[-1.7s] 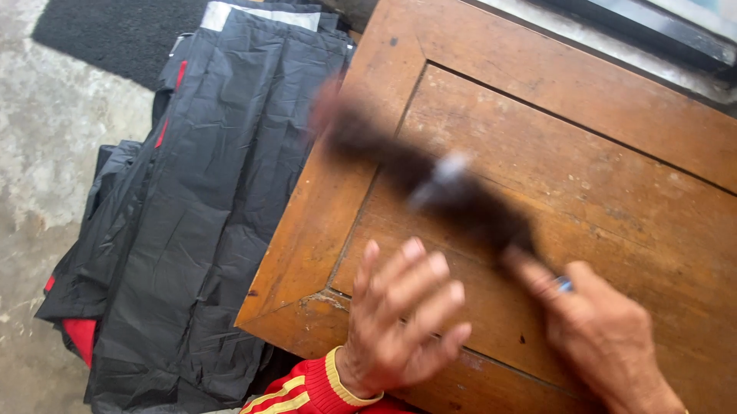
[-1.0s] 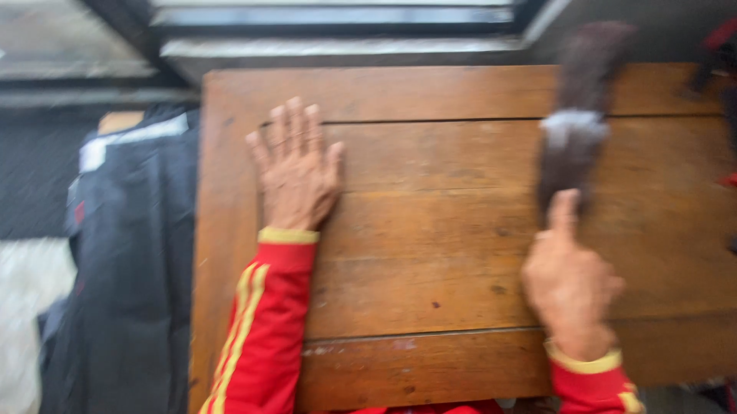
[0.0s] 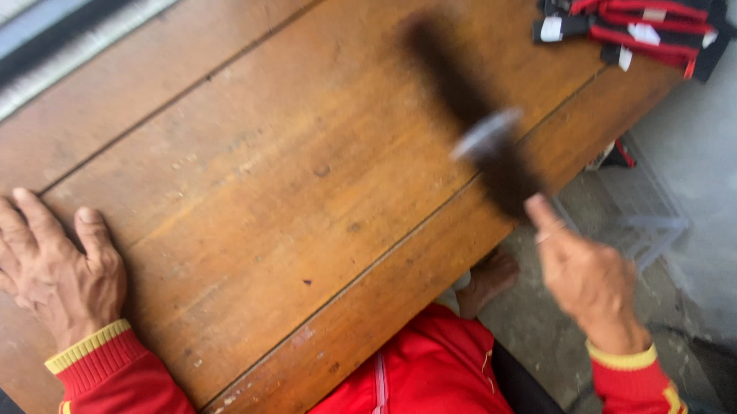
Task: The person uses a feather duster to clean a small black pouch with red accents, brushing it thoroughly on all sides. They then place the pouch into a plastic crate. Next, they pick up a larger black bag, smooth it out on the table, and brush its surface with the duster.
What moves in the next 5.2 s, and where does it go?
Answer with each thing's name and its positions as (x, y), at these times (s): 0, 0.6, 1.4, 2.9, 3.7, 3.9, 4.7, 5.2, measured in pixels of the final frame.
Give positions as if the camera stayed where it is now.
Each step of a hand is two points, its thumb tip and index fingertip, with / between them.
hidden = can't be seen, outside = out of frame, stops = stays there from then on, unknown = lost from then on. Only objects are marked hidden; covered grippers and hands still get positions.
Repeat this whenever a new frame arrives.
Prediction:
brown feather duster with blue handle: (497, 156) (317, 5) outside hidden hidden hidden hidden hidden
large folded black nylon bag: (6, 402) (6, 402) (6, 402) (6, 402) (6, 402) (6, 402) outside outside
left hand: (85, 212)/(16, 191) (82, 244)/(27, 212) (84, 276)/(8, 258) (173, 250)/(94, 236) outside outside outside outside
right hand: (537, 245)/(521, 208) (362, 103)/(329, 67) (302, 97)/(271, 64) unknown

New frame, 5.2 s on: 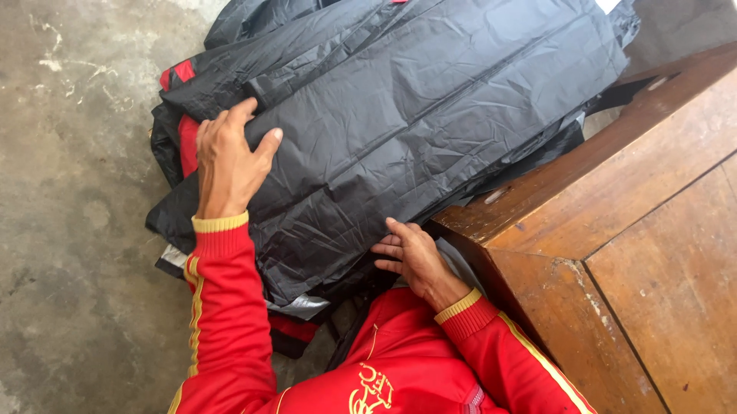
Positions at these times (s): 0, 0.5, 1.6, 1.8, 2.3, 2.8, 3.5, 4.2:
large folded black nylon bag: (403, 132) (412, 103) (492, 75) (549, 100) (607, 191) outside outside outside
left hand: (279, 137)/(257, 103) (336, 213)/(331, 204) (501, 142)/(509, 129) (414, 111)/(432, 104) (530, 162)/(541, 156) outside outside outside
right hand: (387, 218)/(394, 226) (415, 189)/(419, 183) (618, 143)/(620, 138) (663, 181)/(652, 159) outside outside outside outside

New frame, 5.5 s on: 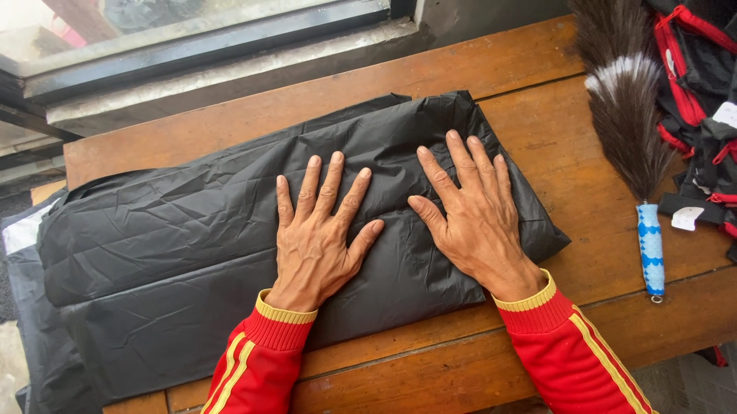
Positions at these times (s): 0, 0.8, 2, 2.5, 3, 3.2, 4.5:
large folded black nylon bag: (299, 241) (290, 243) (309, 242) (298, 254) (328, 239) (327, 232) (273, 251)
left hand: (382, 222)/(367, 170) (381, 220)/(360, 167) (399, 219)/(380, 165) (386, 187)/(375, 145) (305, 161)/(278, 122) (293, 150)/(279, 129) (364, 172)/(334, 128)
right hand: (413, 202)/(421, 150) (401, 213)/(410, 155) (464, 183)/(500, 130) (411, 219)/(426, 152) (379, 219)/(411, 153) (347, 213)/(376, 146) (425, 116)/(445, 73)

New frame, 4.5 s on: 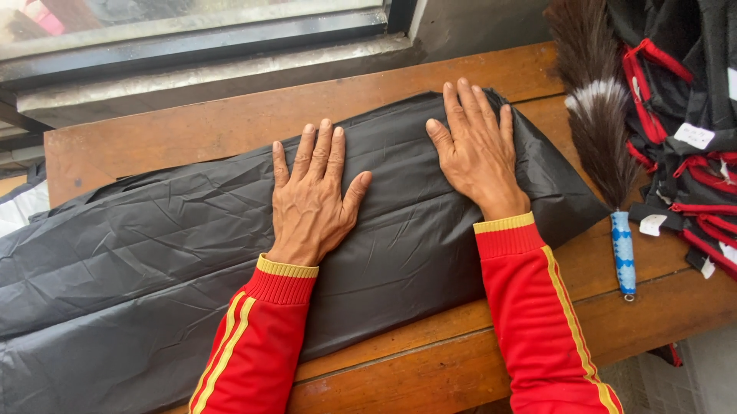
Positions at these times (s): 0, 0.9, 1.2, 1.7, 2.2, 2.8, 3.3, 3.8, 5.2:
large folded black nylon bag: (282, 247) (374, 203) (384, 206) (401, 189) (404, 190) (379, 187) stops
left hand: (370, 174)/(341, 130) (366, 176)/(348, 134) (369, 183)/(351, 138) (335, 177)/(318, 138) (242, 174)/(226, 137) (222, 177)/(205, 140) (217, 175)/(204, 138) (190, 169)/(168, 134) (176, 165)/(152, 137)
right hand: (429, 124)/(446, 86) (433, 146)/(458, 99) (364, 191)/(374, 133) (345, 183)/(357, 126) (291, 187)/(315, 135) (192, 261)/(201, 180) (299, 148)/(326, 92) (250, 206)/(247, 146) (223, 267)/(213, 192)

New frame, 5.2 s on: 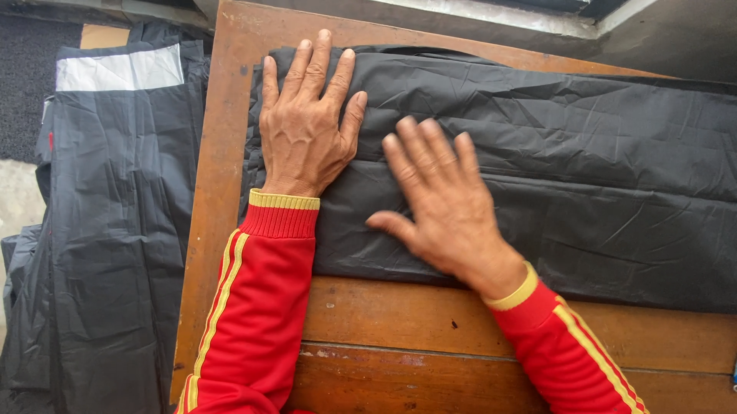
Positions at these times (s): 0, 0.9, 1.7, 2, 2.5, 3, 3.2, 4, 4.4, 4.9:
large folded black nylon bag: (518, 178) (518, 178) (520, 176) (484, 187) (450, 163) (442, 165) stops
left hand: (363, 93)/(351, 53) (347, 89)/(345, 47) (370, 121)/(395, 61) (477, 180)/(474, 118) (425, 142)/(427, 89) (428, 140)/(423, 94) (436, 141)/(428, 84) stops
right hand: (373, 219)/(396, 138) (361, 197)/(400, 106) (520, 111)/(571, 59) (473, 115)/(519, 66) (414, 168)/(441, 103) (495, 122)/(550, 67) (451, 135)/(507, 72) (489, 168)/(531, 92) (580, 130)/(609, 77) (627, 116)/(660, 74)

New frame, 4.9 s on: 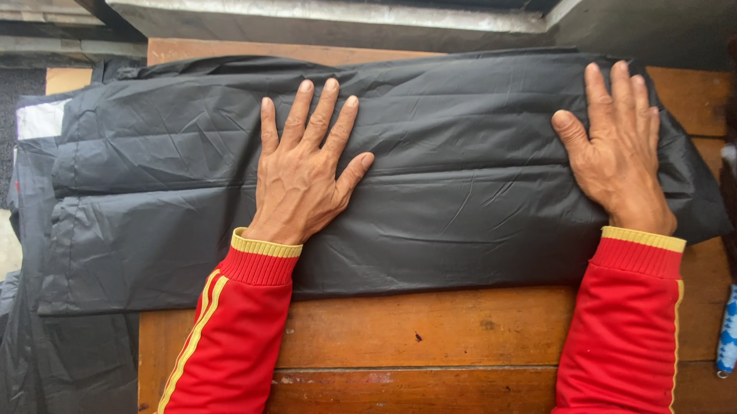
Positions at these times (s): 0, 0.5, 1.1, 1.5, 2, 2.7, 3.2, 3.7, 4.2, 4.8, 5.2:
large folded black nylon bag: (386, 176) (387, 176) (390, 172) (398, 169) (431, 170) (407, 164) (382, 173) (414, 190) (422, 187) (425, 185) (418, 204)
left hand: (371, 155)/(355, 98) (372, 153)/(356, 100) (434, 228)/(423, 169) (431, 252)/(437, 203) (461, 270)/(462, 213) (424, 266)/(427, 217) (229, 236)/(173, 187) (364, 187)/(336, 122) (354, 157)/(331, 100) (383, 116)/(367, 68) (363, 147)/(351, 103)
right hand: (560, 116)/(593, 68) (558, 115)/(594, 67) (533, 162)/(560, 94) (392, 316)/(405, 223) (569, 238)/(609, 181) (401, 249)/(427, 177) (391, 243)/(424, 178) (347, 276)/(375, 213) (421, 206)/(449, 143) (421, 200)/(445, 132) (460, 170)/(489, 94)

